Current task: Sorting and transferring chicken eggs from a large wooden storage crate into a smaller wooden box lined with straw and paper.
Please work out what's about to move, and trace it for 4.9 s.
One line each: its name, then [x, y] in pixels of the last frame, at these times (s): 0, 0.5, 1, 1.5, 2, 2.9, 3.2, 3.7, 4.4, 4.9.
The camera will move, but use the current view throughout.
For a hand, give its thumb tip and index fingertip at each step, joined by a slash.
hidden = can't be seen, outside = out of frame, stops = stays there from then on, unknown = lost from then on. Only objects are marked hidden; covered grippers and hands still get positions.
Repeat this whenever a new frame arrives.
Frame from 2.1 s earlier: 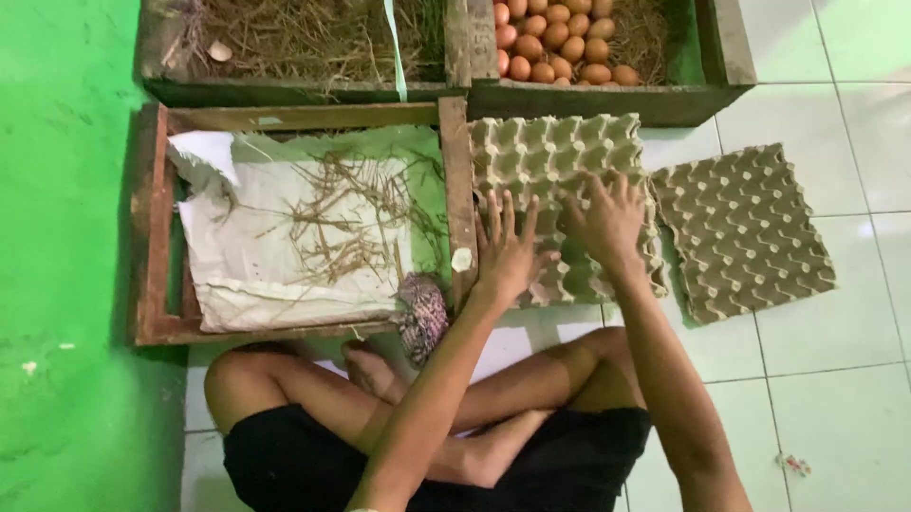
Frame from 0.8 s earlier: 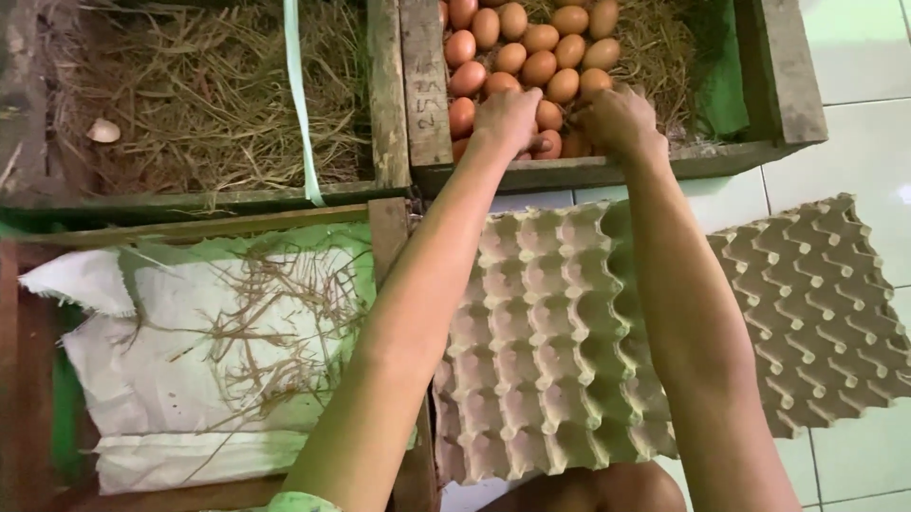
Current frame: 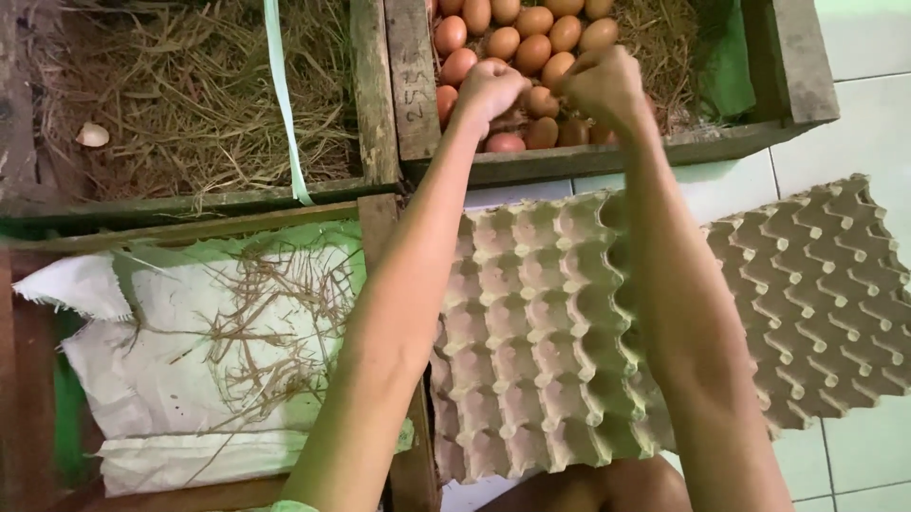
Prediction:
brown egg: hidden [494, 105] [265, 307] [210, 302] [210, 307] [209, 316] stops
brown egg: [577, 73] [554, 75] [340, 292] [269, 291] [272, 295] [277, 300] stops
brown egg: hidden hidden hidden hidden hidden [540, 103] [540, 103] [535, 97] [526, 86] [306, 258]
brown egg: [631, 105] [631, 105] [631, 105] [631, 105] [631, 105] [631, 105] [635, 102] [627, 102] [712, 71] [567, 222]
left hand: [525, 80]/[508, 88] [519, 87]/[521, 89] [287, 335]/[297, 284] [230, 311]/[211, 291] [185, 327]/[174, 299] [487, 88]/[502, 69] [516, 92]/[522, 90] [536, 119]/[545, 118] [535, 58]/[530, 68] [338, 268]/[334, 242]
right hand: [565, 90]/[564, 98] [550, 76]/[567, 100] [361, 316]/[336, 264] [270, 317]/[271, 283] [275, 311]/[266, 287] [664, 114]/[656, 98] [634, 96]/[642, 80] [628, 97]/[607, 93] [685, 76]/[704, 45] [568, 221]/[554, 156]

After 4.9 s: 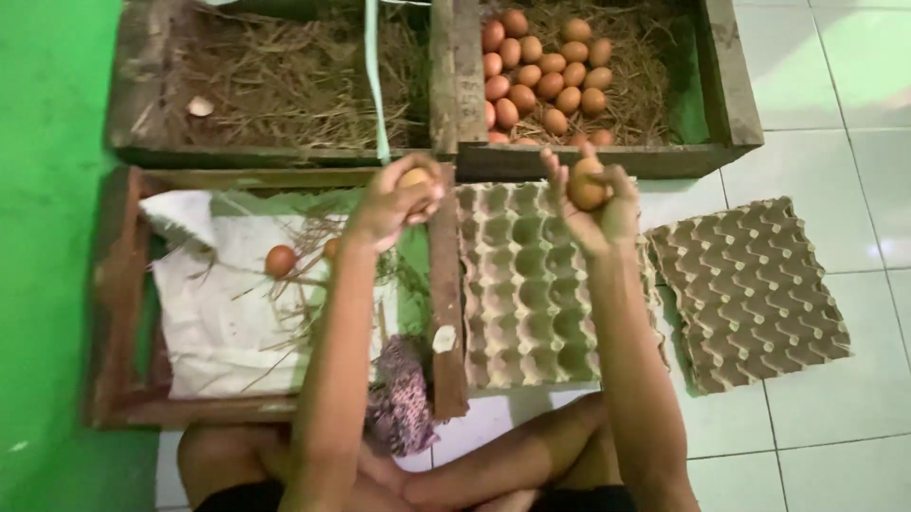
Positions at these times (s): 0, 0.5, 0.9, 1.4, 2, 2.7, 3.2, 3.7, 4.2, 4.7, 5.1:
brown egg: [416, 183] hidden hidden hidden [262, 299] stops
brown egg: [588, 183] hidden hidden hidden hidden [336, 298] stops
brown egg: hidden hidden hidden hidden hidden hidden hidden [523, 120] [286, 276] [285, 283] [292, 285]
brown egg: [555, 122] [555, 122] [555, 122] [555, 122] [551, 120] [546, 117] [575, 109] [610, 99] [457, 156] [423, 216] [403, 251]
left hand: [439, 190]/[437, 173] [292, 290]/[285, 278] [279, 308]/[272, 288] [288, 299]/[283, 282] [447, 101]/[463, 88] [496, 132]/[497, 83] [496, 111]/[496, 98] [539, 109]/[540, 110] [307, 281]/[318, 264] [303, 300]/[297, 269] [297, 313]/[300, 283]
right hand: [592, 176]/[582, 138] [303, 263]/[301, 257] [323, 316]/[314, 292] [331, 319]/[326, 290] [543, 121]/[545, 114] [546, 118]/[541, 120] [549, 110]/[551, 110] [623, 89]/[609, 86] [456, 154]/[433, 148] [340, 290]/[347, 268] [358, 287]/[358, 270]

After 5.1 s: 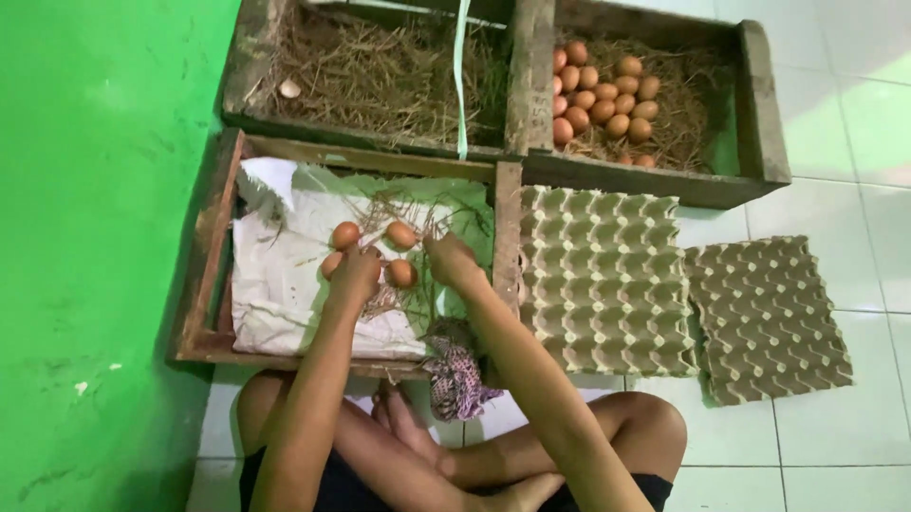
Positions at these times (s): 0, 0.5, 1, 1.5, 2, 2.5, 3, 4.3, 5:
brown egg: [482, 237] [450, 267] stops
brown egg: [561, 131] [561, 131] hidden hidden hidden hidden [606, 115] [364, 232] [377, 237]
brown egg: [639, 129] [639, 129] hidden hidden hidden [663, 122] [680, 155] hidden hidden
left hand: [374, 282]/[378, 255] [448, 202]/[430, 151] [605, 134]/[619, 108] [584, 146]/[587, 130] [569, 139]/[567, 141] [586, 145]/[583, 130] [620, 108]/[609, 110] [379, 247]/[361, 223] [387, 256]/[374, 229]
right hand: [427, 267]/[427, 252] [494, 217]/[493, 201] [624, 145]/[629, 124] [636, 142]/[630, 114] [649, 128]/[648, 129] [659, 123]/[666, 108] [698, 137]/[696, 132] [423, 246]/[426, 233] [429, 256]/[428, 222]

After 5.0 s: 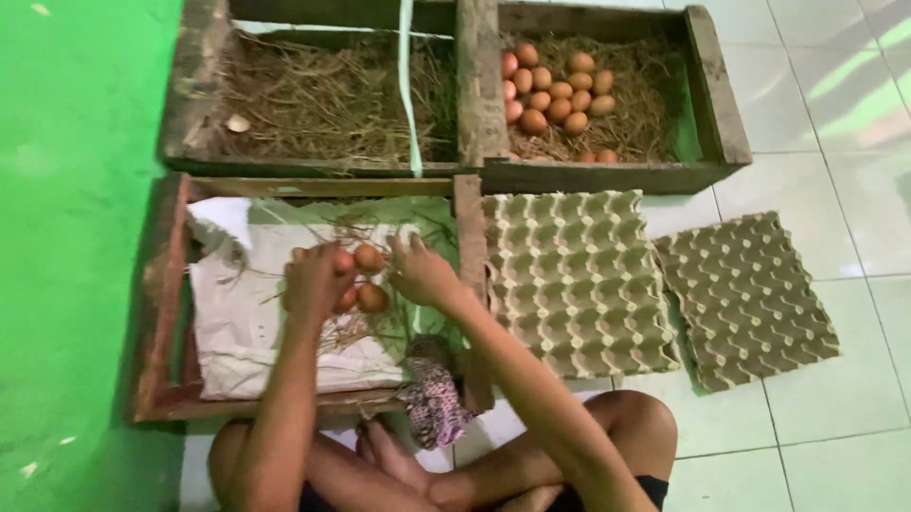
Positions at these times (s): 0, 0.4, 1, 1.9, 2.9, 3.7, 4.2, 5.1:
brown egg: hidden [552, 148] hidden hidden [542, 121] [395, 200] [302, 322] [321, 316]
brown egg: [606, 156] hidden hidden hidden [668, 138] [508, 191] hidden hidden
left hand: [353, 280]/[337, 253] [487, 176]/[494, 154] [543, 161]/[535, 155] [551, 148]/[548, 153] [568, 109]/[552, 96] [409, 218]/[406, 177] [321, 339]/[306, 305] [318, 307]/[312, 285]
right hand: [392, 276]/[387, 241] [600, 151]/[598, 143] [601, 154]/[578, 149] [598, 137]/[601, 136] [671, 118]/[663, 123] [513, 198]/[495, 172] [326, 317]/[325, 313] [359, 348]/[336, 307]

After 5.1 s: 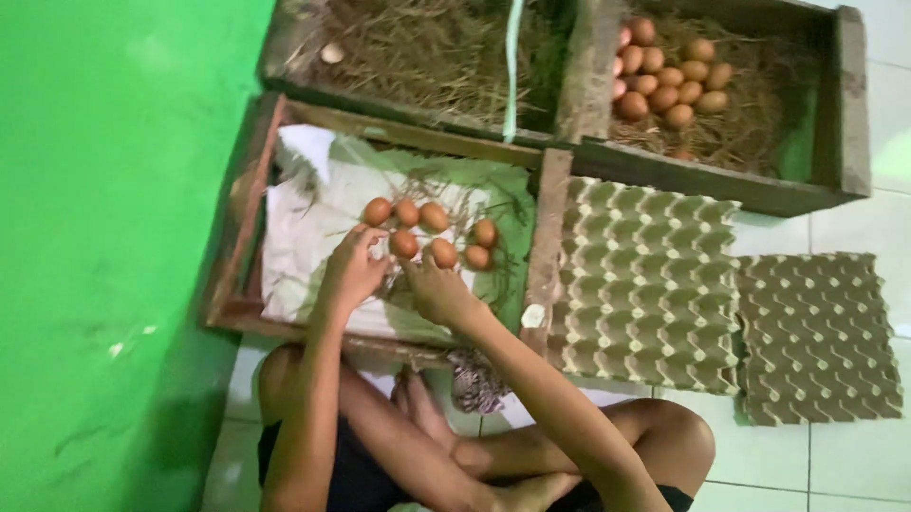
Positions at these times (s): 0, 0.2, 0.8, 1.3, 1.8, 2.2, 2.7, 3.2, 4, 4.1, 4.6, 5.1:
brown egg: [632, 105] [632, 105] [632, 105] [635, 98] [639, 89] [643, 78] [379, 205] [367, 215] [350, 228] stops
brown egg: [679, 117] [679, 117] [679, 117] [682, 118] [695, 111] [780, 113] [510, 164] hidden hidden hidden [467, 206] [467, 206]
left hand: [391, 258]/[388, 235] [450, 209]/[456, 185] [637, 100]/[674, 85] [637, 110]/[646, 111] [647, 99]/[634, 91] [661, 86]/[655, 70] [397, 207]/[386, 198] [390, 228]/[378, 221] [505, 180]/[507, 156] [570, 143]/[581, 119] [628, 111]/[646, 80] [613, 105]/[614, 104]
right hand: [417, 304]/[402, 260] [532, 228]/[529, 210] [685, 134]/[689, 109] [689, 111]/[690, 96] [677, 120]/[704, 105] [815, 96]/[784, 101] [496, 181]/[491, 145] [450, 204]/[465, 188] [646, 129]/[653, 110] [664, 123]/[670, 108] [639, 115]/[646, 87] [657, 113]/[669, 99]

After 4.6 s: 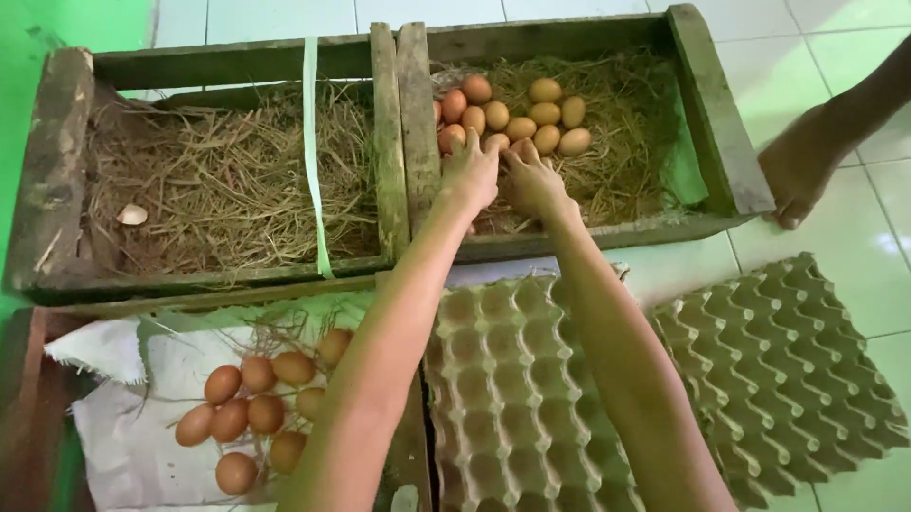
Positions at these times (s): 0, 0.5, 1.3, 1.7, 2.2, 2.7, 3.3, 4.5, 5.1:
brown egg: hidden hidden [381, 224] [147, 386] hidden hidden [150, 432] stops
brown egg: hidden hidden [524, 200] [295, 345] hidden hidden [303, 421] stops
brown egg: hidden hidden hidden [520, 255] [520, 255] [520, 255] [520, 255] hidden [583, 185]
left hand: [490, 184]/[496, 146] [476, 177]/[478, 174] [406, 228]/[389, 184] [164, 383]/[142, 363] [194, 413]/[171, 410] [185, 421]/[163, 419] [293, 294]/[301, 269] [494, 162]/[502, 129] [524, 176]/[523, 163]
right hand: [503, 184]/[501, 152] [524, 174]/[531, 157] [518, 190]/[510, 175] [284, 368]/[276, 333] [241, 467]/[261, 430] [284, 433]/[287, 419] [352, 351]/[336, 335] [537, 228]/[553, 202] [573, 165]/[577, 154]

